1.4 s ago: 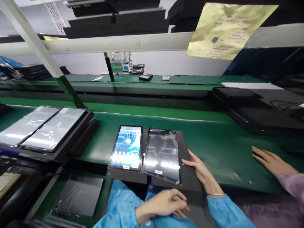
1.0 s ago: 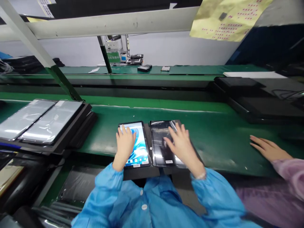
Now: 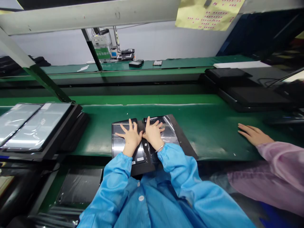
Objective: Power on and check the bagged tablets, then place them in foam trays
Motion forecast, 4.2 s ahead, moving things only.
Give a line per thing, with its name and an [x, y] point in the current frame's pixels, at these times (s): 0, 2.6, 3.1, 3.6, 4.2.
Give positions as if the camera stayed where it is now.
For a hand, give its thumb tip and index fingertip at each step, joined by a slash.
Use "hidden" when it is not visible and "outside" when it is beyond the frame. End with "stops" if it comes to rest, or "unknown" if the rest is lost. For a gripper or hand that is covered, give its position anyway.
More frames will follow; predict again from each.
dark tablet in plastic bag: [128, 144] [136, 169] [136, 167] [132, 169] [131, 170]
dark tablet in plastic bag: [161, 138] [174, 165] [167, 163] [157, 161] [161, 170]
left hand: [141, 131]/[136, 123] [133, 151]/[135, 149] [134, 148]/[136, 147] [140, 152]/[131, 138] [142, 159]/[133, 141]
right hand: [145, 133]/[150, 117] [185, 157]/[186, 155] unknown

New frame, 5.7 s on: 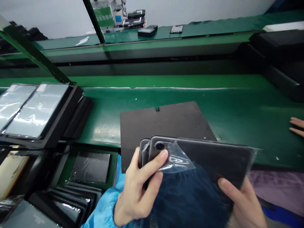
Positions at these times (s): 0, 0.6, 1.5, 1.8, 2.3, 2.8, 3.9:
dark tablet in plastic bag: [144, 171] [148, 164] [152, 173] [153, 172] [151, 171] [149, 167] hidden
dark tablet in plastic bag: [192, 189] [191, 187] [204, 199] [205, 200] [203, 200] [199, 198] [195, 195]
left hand: [155, 172]/[164, 152] [159, 167]/[171, 148] [163, 183]/[186, 167] [162, 183]/[183, 167] [171, 181]/[183, 163] [166, 177]/[176, 160] [149, 165]/[158, 152]
right hand: [211, 172]/[214, 159] [213, 168]/[213, 151] [227, 177]/[228, 160] [225, 179]/[226, 159] [224, 175]/[223, 157] [220, 174]/[221, 156] [219, 173]/[217, 154]

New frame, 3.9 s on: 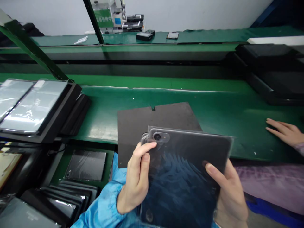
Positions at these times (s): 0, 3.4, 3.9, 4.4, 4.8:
dark tablet in plastic bag: [183, 179] hidden hidden [148, 136] [151, 151]
right hand: [203, 161]/[204, 147] outside outside outside [140, 123]/[140, 125]

